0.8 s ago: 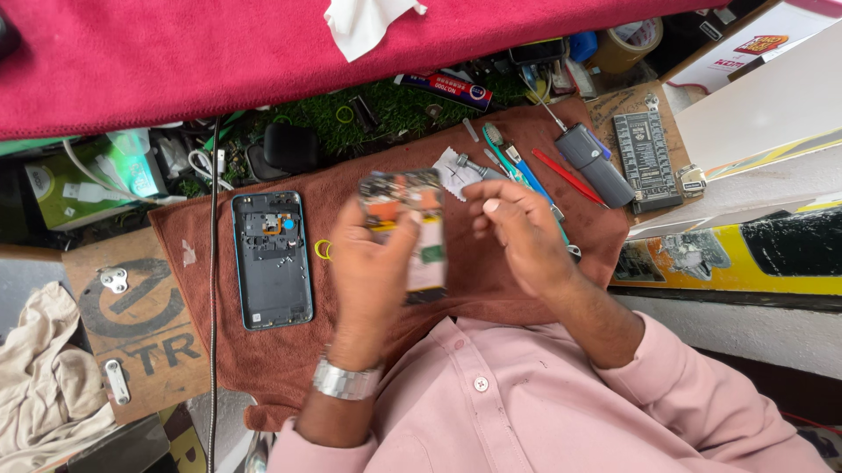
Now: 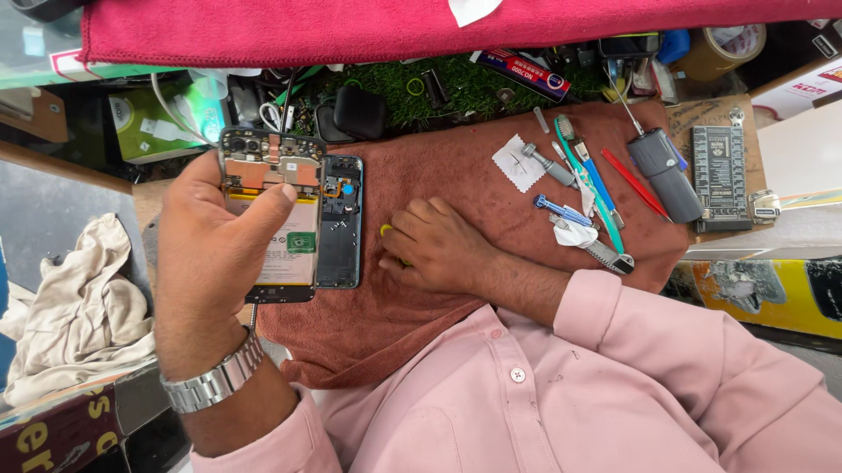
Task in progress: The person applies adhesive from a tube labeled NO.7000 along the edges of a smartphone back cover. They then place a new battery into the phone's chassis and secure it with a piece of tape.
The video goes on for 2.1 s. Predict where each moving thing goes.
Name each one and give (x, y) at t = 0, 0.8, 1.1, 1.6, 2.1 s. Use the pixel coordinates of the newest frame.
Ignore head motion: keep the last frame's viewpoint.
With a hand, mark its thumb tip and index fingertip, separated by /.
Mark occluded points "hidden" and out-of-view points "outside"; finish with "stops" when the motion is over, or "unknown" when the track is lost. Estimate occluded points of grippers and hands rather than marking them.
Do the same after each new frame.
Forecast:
opened smartphone chassis with battery: (272, 217) (323, 223) (304, 221) (314, 220) (316, 225)
small yellow rubber band: (387, 231) (370, 257) (372, 259) (366, 261) hidden
left hand: (289, 184)/(286, 164) (336, 197)/(331, 183) (315, 194)/(306, 180) (325, 194)/(319, 179) (329, 198)/(323, 184)
right hand: (386, 266)/(384, 239) (393, 259)/(377, 234) (388, 279)/(377, 265) (385, 278)/(373, 260) (396, 261)/(407, 259)

